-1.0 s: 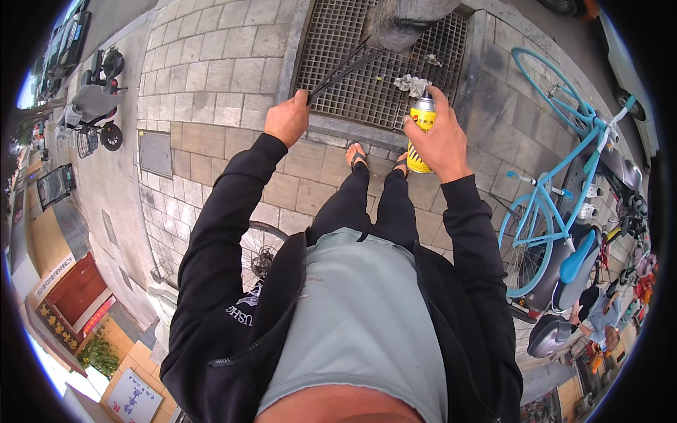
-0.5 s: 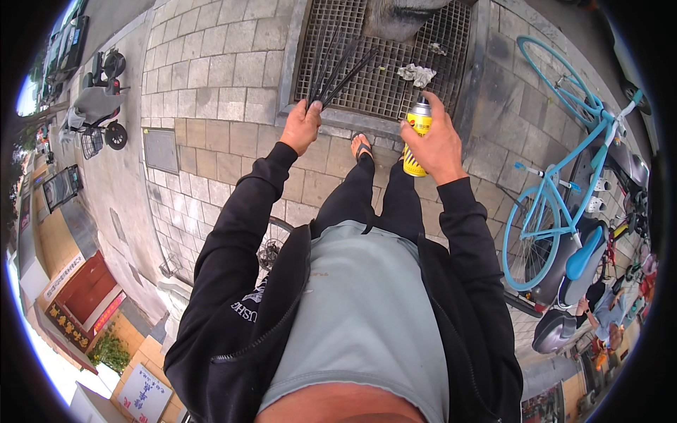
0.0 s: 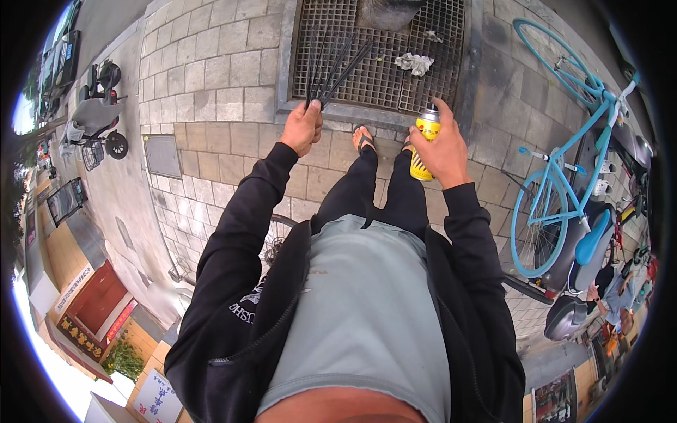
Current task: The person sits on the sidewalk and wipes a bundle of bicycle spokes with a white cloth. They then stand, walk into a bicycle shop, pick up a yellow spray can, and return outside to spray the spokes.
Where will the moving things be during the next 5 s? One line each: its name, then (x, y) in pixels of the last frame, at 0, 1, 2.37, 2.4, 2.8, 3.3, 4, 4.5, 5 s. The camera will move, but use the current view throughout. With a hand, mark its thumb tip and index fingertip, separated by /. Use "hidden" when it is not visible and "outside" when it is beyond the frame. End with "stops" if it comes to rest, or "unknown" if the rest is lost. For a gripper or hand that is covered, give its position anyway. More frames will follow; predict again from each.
bundle of black bicycle spokes: (329, 72) (366, 118) (363, 108) stops
yellow spray can: (425, 145) (443, 212) (426, 145) stops
left hand: (318, 100)/(314, 113) (365, 137)/(364, 148) (363, 122)/(364, 126) (363, 122)/(364, 126) (364, 122)/(365, 125) (362, 122)/(364, 123) (357, 121)/(359, 120) stops
right hand: (418, 129)/(440, 101) (439, 202)/(456, 181) (415, 143)/(412, 125) (415, 144)/(412, 126) (413, 151)/(410, 135) stops

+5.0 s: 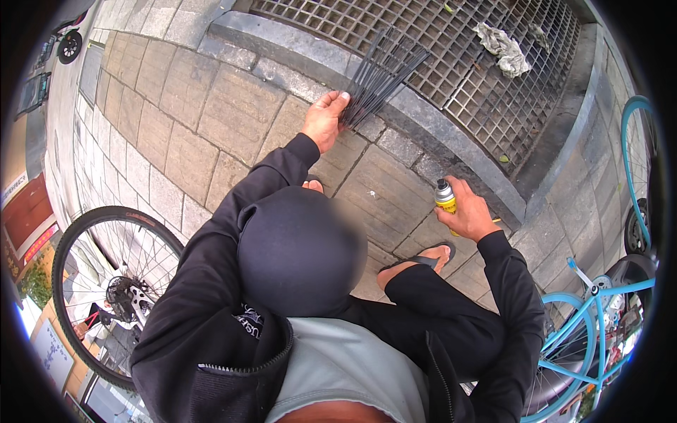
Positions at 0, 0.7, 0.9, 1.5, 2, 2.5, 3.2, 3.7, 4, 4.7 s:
yellow spray can: (449, 205) (448, 206) (448, 206) (448, 206) (426, 192) stops
left hand: (345, 95)/(347, 95) (338, 92)/(339, 92) (338, 91)/(338, 91) (335, 91)/(337, 91) (311, 112)/(321, 125) (351, 124)/(358, 130) (350, 118)/(356, 124) (350, 117)/(356, 123) (350, 117)/(356, 124) (355, 121)/(363, 128)

